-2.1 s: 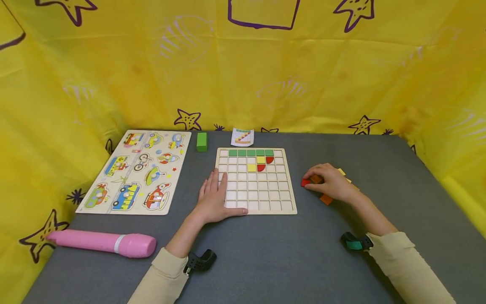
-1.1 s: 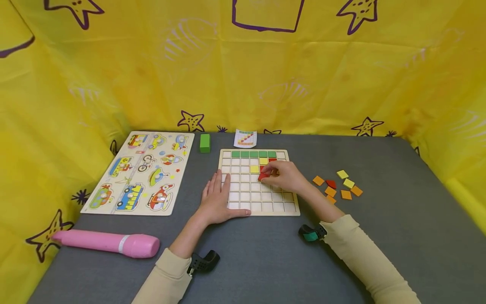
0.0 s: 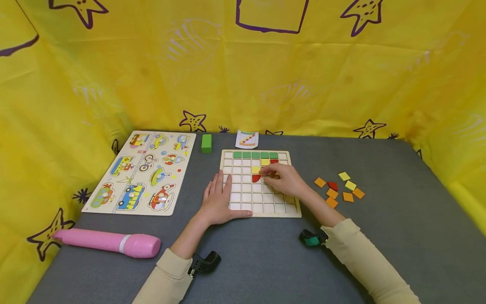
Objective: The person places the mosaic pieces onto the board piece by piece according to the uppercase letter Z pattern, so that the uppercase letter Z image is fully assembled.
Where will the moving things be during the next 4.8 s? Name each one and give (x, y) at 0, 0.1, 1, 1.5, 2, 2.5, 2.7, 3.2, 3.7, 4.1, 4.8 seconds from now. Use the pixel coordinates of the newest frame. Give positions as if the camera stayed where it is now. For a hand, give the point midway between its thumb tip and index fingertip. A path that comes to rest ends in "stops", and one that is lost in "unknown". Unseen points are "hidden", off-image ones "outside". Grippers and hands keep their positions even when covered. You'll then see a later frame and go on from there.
yellow square mosaic tile: (344, 177) (344, 177) (344, 176) (335, 174) (324, 172) (289, 170) (276, 171) (251, 178) (246, 178) stops
right hand: (260, 178) (264, 177) (344, 178) (335, 176) (325, 174) (289, 172) (277, 173) (252, 180) (245, 181) (246, 178) (291, 177)

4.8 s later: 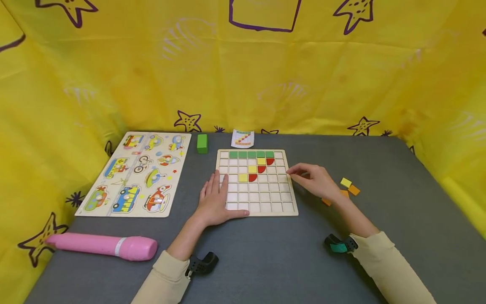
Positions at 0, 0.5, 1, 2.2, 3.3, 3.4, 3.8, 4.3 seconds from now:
red quarter-circle mosaic tile: (329, 183) (329, 183) (327, 178) (323, 176) (293, 175) (287, 177) (259, 182) (243, 186)
right hand: (287, 176) (323, 181) (324, 177) (324, 177) (291, 176) (285, 178) (257, 182) (242, 185)

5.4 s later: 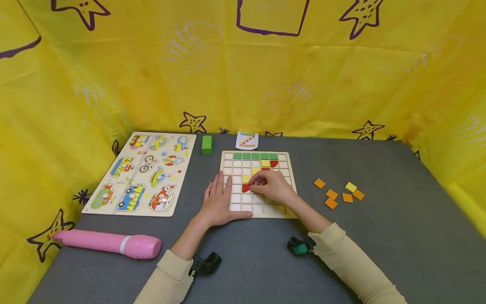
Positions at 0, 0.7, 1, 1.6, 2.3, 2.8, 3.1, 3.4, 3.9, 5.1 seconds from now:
yellow square mosaic tile: (351, 187) (351, 187) (351, 187) (350, 186) (337, 180) (332, 178) (317, 175) (289, 179) (253, 185) (238, 187)
right hand: (248, 187) (298, 181) (325, 181) (344, 185) (337, 180) (333, 178) (317, 175) (290, 179) (252, 188) (247, 182)

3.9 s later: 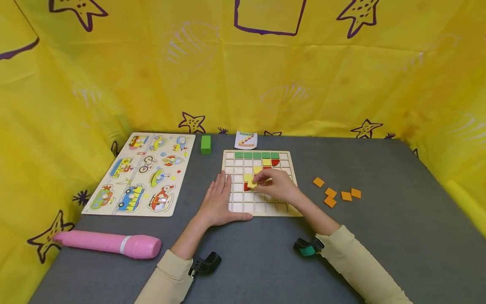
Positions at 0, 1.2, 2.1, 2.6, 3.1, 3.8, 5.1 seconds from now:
yellow square mosaic tile: (252, 184) (238, 186) stops
orange square mosaic tile: (318, 182) (318, 182) (318, 181) (318, 181) (316, 182) (279, 185) (239, 196)
right hand: (252, 187) (246, 182) (296, 180) (321, 182) (318, 184) (280, 187) (239, 198)

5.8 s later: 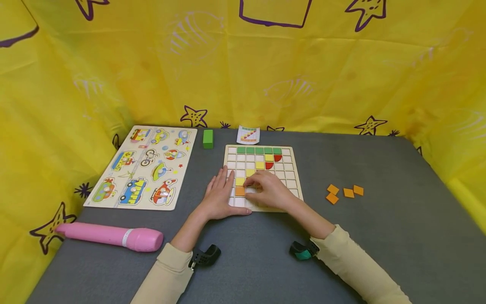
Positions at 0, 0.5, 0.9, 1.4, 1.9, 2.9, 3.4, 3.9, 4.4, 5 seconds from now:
orange square mosaic tile: (332, 198) (332, 198) (332, 198) (332, 198) (329, 199) (284, 190) (257, 191) (251, 192) stops
right hand: (243, 193) (277, 192) (313, 194) (331, 199) (329, 201) (283, 192) (256, 194) (249, 194) (263, 193) (301, 192)

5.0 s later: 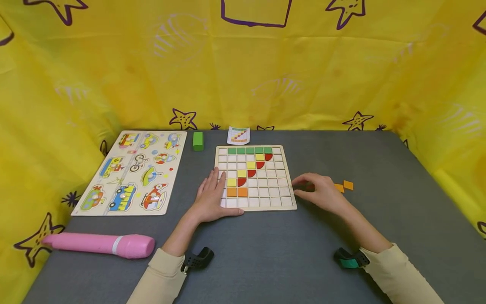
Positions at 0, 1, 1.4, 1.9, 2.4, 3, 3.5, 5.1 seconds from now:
orange square mosaic tile: hidden (320, 184) (317, 184) (296, 183) (271, 185) (253, 191) stops
right hand: (292, 190) (320, 186) (316, 185) (294, 184) (268, 188) (252, 193) (251, 193) (332, 190)

